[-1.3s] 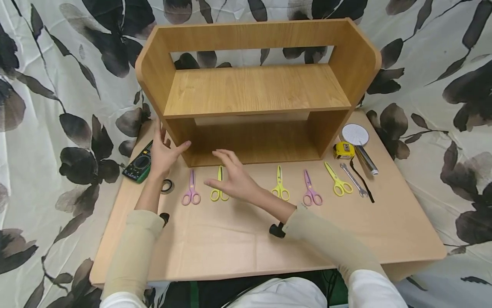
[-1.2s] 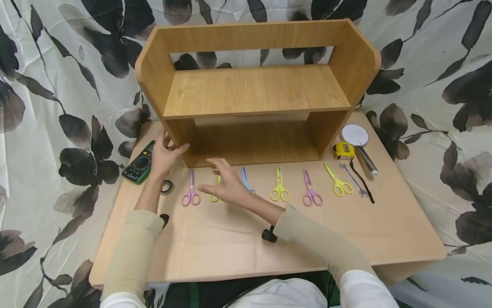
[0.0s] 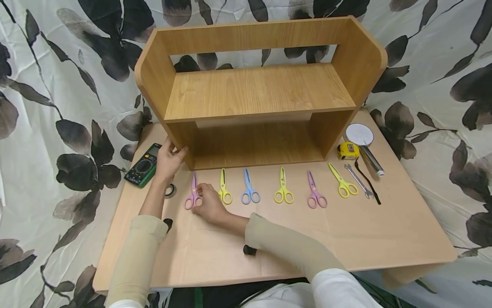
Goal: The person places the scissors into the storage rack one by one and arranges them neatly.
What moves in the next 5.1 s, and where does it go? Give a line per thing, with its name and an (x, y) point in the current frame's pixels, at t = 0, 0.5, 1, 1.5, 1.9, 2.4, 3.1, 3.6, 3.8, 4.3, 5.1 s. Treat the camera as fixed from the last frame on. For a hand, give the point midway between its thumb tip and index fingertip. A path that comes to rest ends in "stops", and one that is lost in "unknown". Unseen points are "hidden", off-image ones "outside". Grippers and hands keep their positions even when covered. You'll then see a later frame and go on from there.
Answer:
pink scissors: (194, 193) (194, 194) (193, 194) (192, 194) (193, 195) (197, 192) (189, 150) (181, 108) (180, 101) stops
right hand: (192, 200) (194, 198) (192, 197) (190, 202) (192, 200) (197, 198) (191, 158) (180, 113) (178, 108) stops

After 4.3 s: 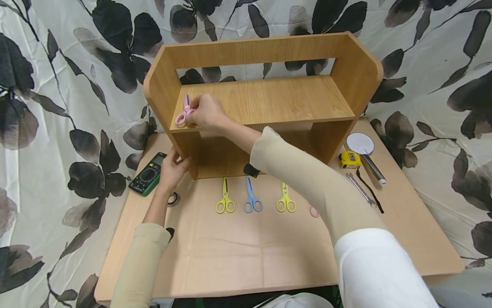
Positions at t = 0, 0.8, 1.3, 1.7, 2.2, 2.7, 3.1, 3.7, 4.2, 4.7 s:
right hand: (185, 115) (184, 116) (185, 117) (183, 117) (200, 155) (220, 194) (224, 202) stops

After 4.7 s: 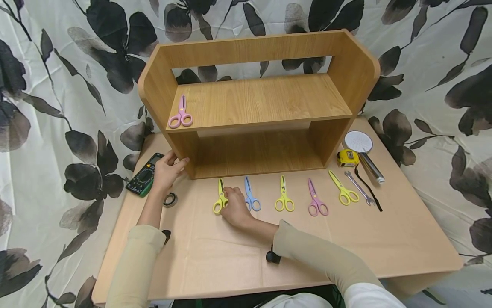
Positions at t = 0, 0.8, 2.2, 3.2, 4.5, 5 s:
yellow scissors: (221, 198) (219, 196) (212, 113) (211, 107) stops
right hand: (223, 201) (221, 201) (212, 119) (213, 113) (218, 115) (217, 119)

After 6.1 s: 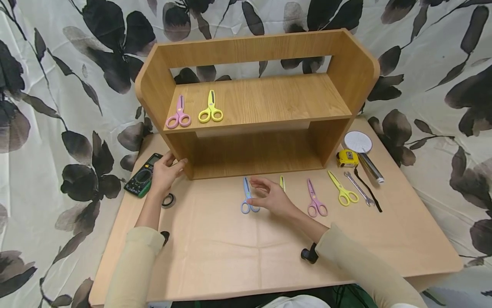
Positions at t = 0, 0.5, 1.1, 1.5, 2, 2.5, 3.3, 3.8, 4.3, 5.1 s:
blue scissors: (248, 196) (248, 196) (247, 197) (247, 197) (249, 196) (250, 195) (243, 172) (239, 130) (239, 105) (238, 104)
right hand: (248, 191) (249, 202) (250, 203) (249, 200) (252, 201) (253, 201) (247, 181) (243, 137) (240, 111) (241, 110)

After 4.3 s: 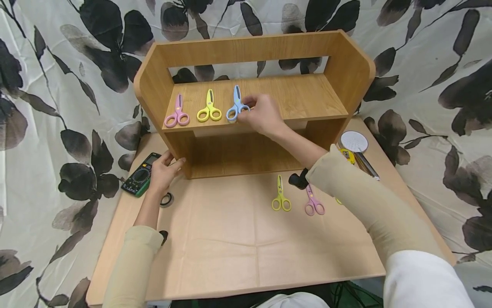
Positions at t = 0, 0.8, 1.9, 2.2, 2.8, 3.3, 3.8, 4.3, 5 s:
right hand: (239, 111) (239, 109) (242, 115) (249, 112) (271, 153) (281, 189) (283, 200) stops

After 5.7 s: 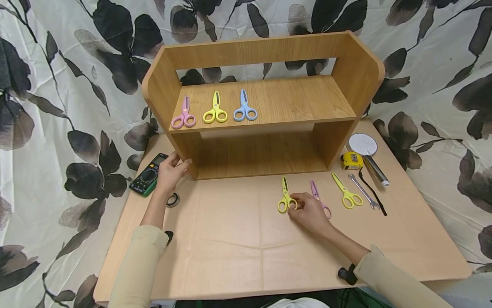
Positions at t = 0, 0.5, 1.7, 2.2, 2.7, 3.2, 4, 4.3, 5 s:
yellow scissors: (286, 197) (281, 191) (275, 116) (272, 105) stops
right hand: (290, 204) (285, 201) (280, 124) (274, 109) (274, 107) (277, 108) (276, 112) (277, 112) (301, 130)

